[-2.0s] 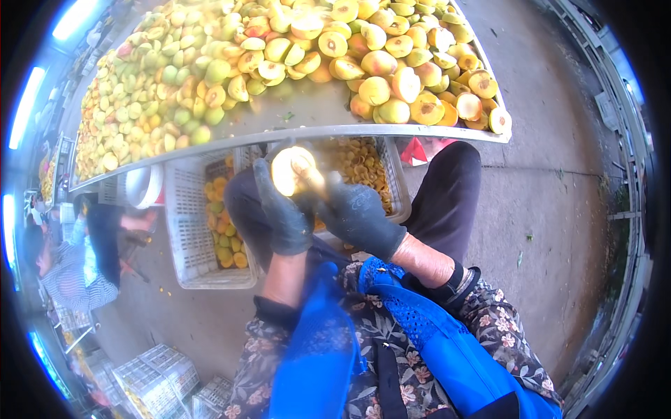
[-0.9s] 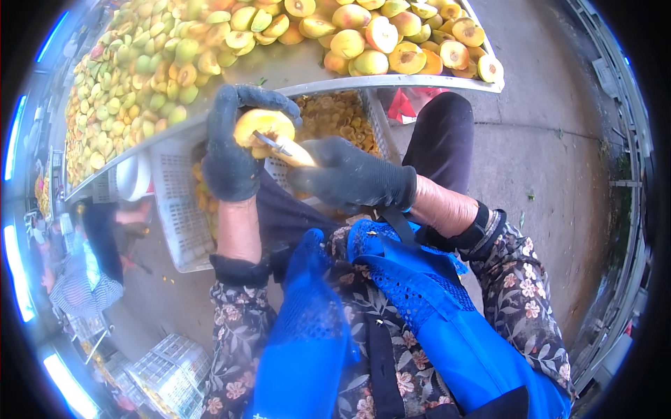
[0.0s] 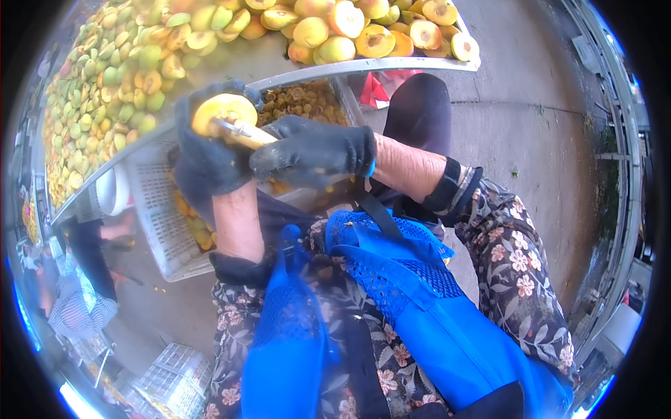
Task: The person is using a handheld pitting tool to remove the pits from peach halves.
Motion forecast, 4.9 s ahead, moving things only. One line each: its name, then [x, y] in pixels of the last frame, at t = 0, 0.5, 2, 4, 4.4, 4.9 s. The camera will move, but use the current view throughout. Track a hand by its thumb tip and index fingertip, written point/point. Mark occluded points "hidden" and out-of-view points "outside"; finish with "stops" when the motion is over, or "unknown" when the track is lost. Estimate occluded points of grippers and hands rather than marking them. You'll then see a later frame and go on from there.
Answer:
wooden-handled pitting tool: [250, 136] [267, 98] [334, 151] [259, 150] [260, 155] [256, 147]
yellow peach half: [278, 17] [278, 17] [278, 17] [227, 136] [236, 138] [229, 122]
left hand: [209, 109]/[217, 86] [169, 112]/[194, 94] [195, 102]/[179, 88] [218, 125]/[189, 106] [224, 123]/[206, 96] [162, 113]/[221, 86]
right hand: [257, 171]/[268, 178] [264, 123]/[265, 95] [332, 169]/[340, 155] [259, 173]/[261, 179] [263, 175]/[264, 180] [256, 169]/[261, 153]

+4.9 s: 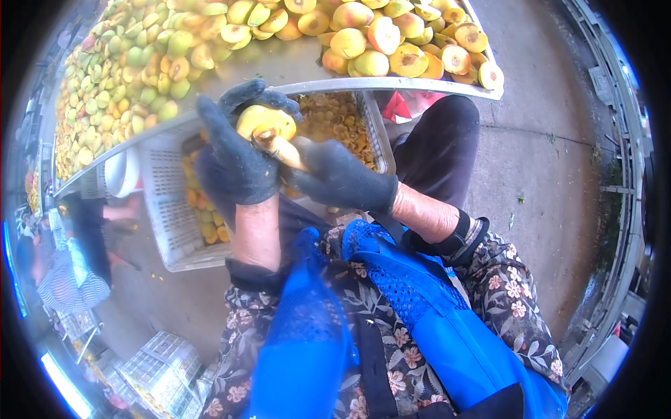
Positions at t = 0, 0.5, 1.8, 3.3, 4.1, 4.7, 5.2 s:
wooden-handled pitting tool: [286, 152] [321, 146] [296, 117] [346, 155] [425, 103] [297, 128] [299, 134]
yellow peach half: [265, 125] [226, 137] hidden hidden hidden hidden hidden
yellow peach half: [348, 43] [348, 43] [270, 90] [201, 125] hidden hidden hidden
red-blushed peach half: [383, 34] [383, 34] [383, 34] [383, 34] [371, 34] [268, 110] [283, 110]
left hand: [196, 104]/[259, 86] [178, 133]/[211, 105] [228, 83]/[264, 61] [211, 116]/[192, 108] [371, 43]/[364, 21] [227, 97]/[251, 73] [262, 100]/[264, 83]
right hand: [284, 174]/[291, 159] [325, 160]/[329, 142] [299, 143]/[311, 131] [351, 164]/[357, 156] [412, 115]/[416, 106] [305, 153]/[308, 124] [313, 160]/[293, 135]

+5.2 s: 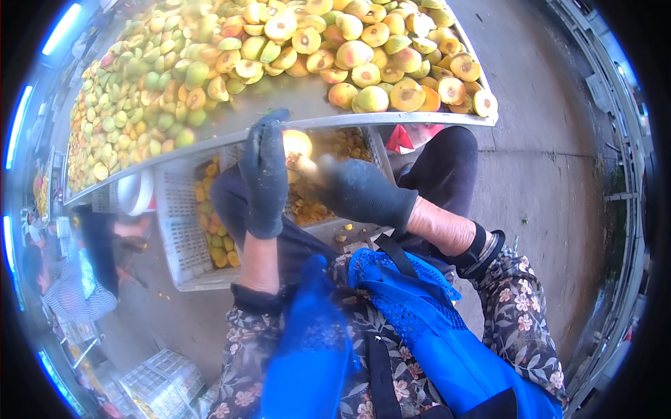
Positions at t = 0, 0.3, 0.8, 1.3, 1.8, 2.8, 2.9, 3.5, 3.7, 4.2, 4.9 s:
wooden-handled pitting tool: [308, 168] [314, 182] [306, 187] [303, 176] [292, 174] [321, 140] [328, 138] [305, 164] [299, 184] [390, 190] [393, 184]
red-blushed peach half: [295, 148] [297, 165] [288, 166] [279, 143] [266, 152] [256, 161] [256, 161] [250, 166] [191, 176] hidden hidden
yellow-green peach half: [372, 100] [372, 100] [372, 100] [372, 100] [372, 100] [372, 100] [372, 100] [372, 100] [372, 100] [375, 99] [302, 111]
yellow peach half: [343, 95] [343, 95] [343, 95] [343, 95] [343, 95] [343, 95] [343, 95] [343, 95] [343, 95] [339, 93] [272, 96]
yellow peach half: [333, 74] [333, 74] [333, 74] [333, 74] [333, 74] [333, 74] [333, 74] [333, 74] [333, 74] [333, 74] [302, 78]
peach pit: hidden hidden hidden [282, 168] [282, 173] [281, 185] [280, 184] hidden hidden hidden hidden
left hand: [276, 138]/[278, 122] [263, 138]/[282, 118] [262, 127]/[301, 132] [238, 130]/[271, 110] [239, 139]/[248, 114] [240, 151]/[236, 126] [241, 153]/[235, 127] [248, 158]/[234, 145] [184, 175]/[174, 166] [380, 107]/[380, 86] [308, 118]/[311, 101]
right hand: [321, 192]/[303, 169] [319, 202]/[319, 197] [309, 206]/[308, 203] [316, 190]/[301, 176] [289, 186]/[277, 162] [313, 171]/[314, 144] [323, 162]/[328, 134] [302, 180]/[303, 155] [300, 195]/[306, 180] [382, 207]/[383, 189] [388, 200]/[390, 181]

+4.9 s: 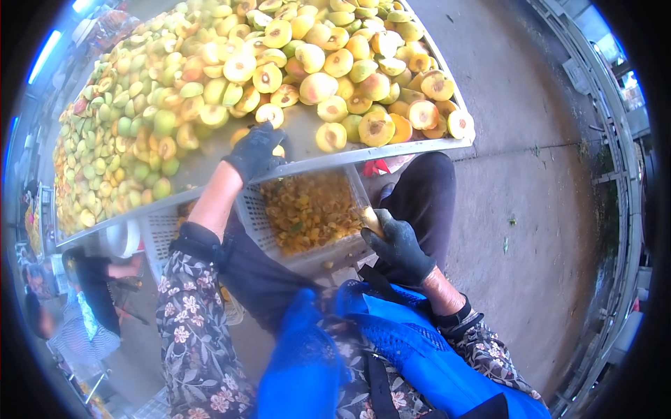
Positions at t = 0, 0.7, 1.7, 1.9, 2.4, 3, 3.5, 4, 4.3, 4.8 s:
wooden-handled pitting tool: [370, 220] [277, 226] [279, 246] [289, 240] [280, 253] [307, 214] [339, 232] [338, 221] [270, 229] [276, 237]
yellow-green peach half: [273, 150] [225, 223] [254, 241] [262, 243] [254, 241] [238, 207] hidden hidden hidden hidden
yellow peach half: [242, 137] [223, 145] [223, 145] [223, 145] [223, 145] [223, 145] [223, 145] [230, 152] [234, 209] [256, 232]
left hand: [280, 157]/[281, 138] [192, 216]/[210, 189] [224, 221]/[245, 215] [237, 206]/[262, 207] [188, 210]/[247, 191] [183, 197]/[223, 160] [170, 195]/[160, 183] [234, 148]/[232, 131] [239, 205]/[225, 182] [241, 219]/[235, 204]
right hand: [366, 237]/[367, 218] [281, 245]/[286, 224] [295, 264]/[273, 243] [301, 260]/[295, 243] [286, 278]/[279, 263] [316, 241]/[309, 234] [344, 243]/[349, 232] [341, 236]/[347, 223] [282, 250]/[278, 228] [294, 250]/[292, 240]

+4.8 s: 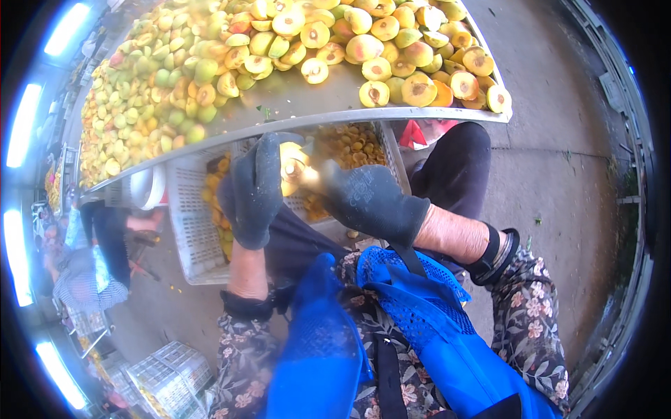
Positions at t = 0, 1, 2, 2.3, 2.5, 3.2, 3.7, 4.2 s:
wooden-handled pitting tool: [310, 178] [308, 196] [350, 162] [368, 175] [378, 191] [364, 170] [299, 150] [301, 148]
yellow peach half: [291, 168] [280, 173] [223, 167] hidden hidden hidden hidden hidden
yellow peach half: [315, 70] [315, 70] [315, 70] [315, 70] [315, 71] [268, 109] [256, 121] [276, 124]
left hand: [277, 152]/[275, 134] [211, 139]/[289, 127] [195, 166]/[206, 141] [256, 115]/[247, 102] [313, 75]/[301, 65] [249, 105]/[267, 82] [253, 107]/[224, 83] [255, 105]/[252, 82]
right hand: [327, 195]/[326, 183] [311, 225]/[315, 224] [352, 182]/[358, 171] [370, 190]/[377, 176] [380, 206]/[387, 194] [361, 187]/[368, 174] [305, 183]/[308, 157] [305, 180]/[311, 160]

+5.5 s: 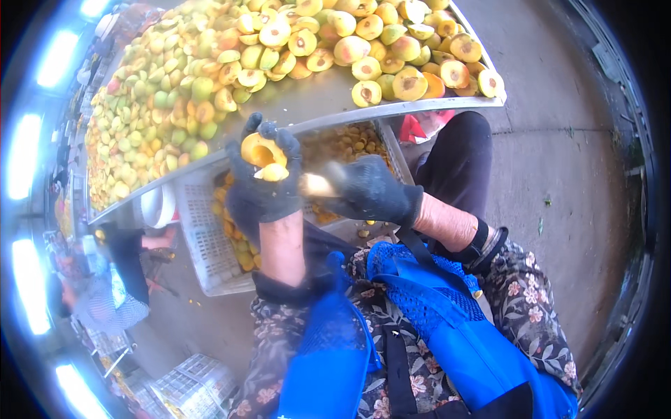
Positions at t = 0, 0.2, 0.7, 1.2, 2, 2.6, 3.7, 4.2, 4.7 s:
wooden-handled pitting tool: [317, 185] [350, 165] [332, 156] [398, 176] [356, 149] [288, 175] [312, 180] [306, 181] [306, 183]
yellow peach half: [262, 153] [242, 157] [218, 180] hidden hidden hidden hidden hidden hidden
yellow peach half: [366, 93] [366, 93] [366, 93] [370, 92] [250, 136] [240, 161] [291, 165] [284, 168] [278, 159]
left hand: [227, 139]/[257, 114] [199, 155]/[230, 123] [190, 179]/[207, 157] [377, 102]/[361, 84] [279, 124]/[241, 109] [192, 170]/[213, 118] [234, 140]/[284, 119] [219, 127]/[285, 115] [241, 140]/[277, 122]
right hand: [329, 195]/[328, 176] [356, 179]/[363, 166] [327, 173]/[330, 148] [397, 193]/[401, 175] [352, 166]/[360, 153] [299, 204]/[278, 168] [322, 207]/[316, 193] [314, 207]/[315, 209] [316, 196]/[316, 177]

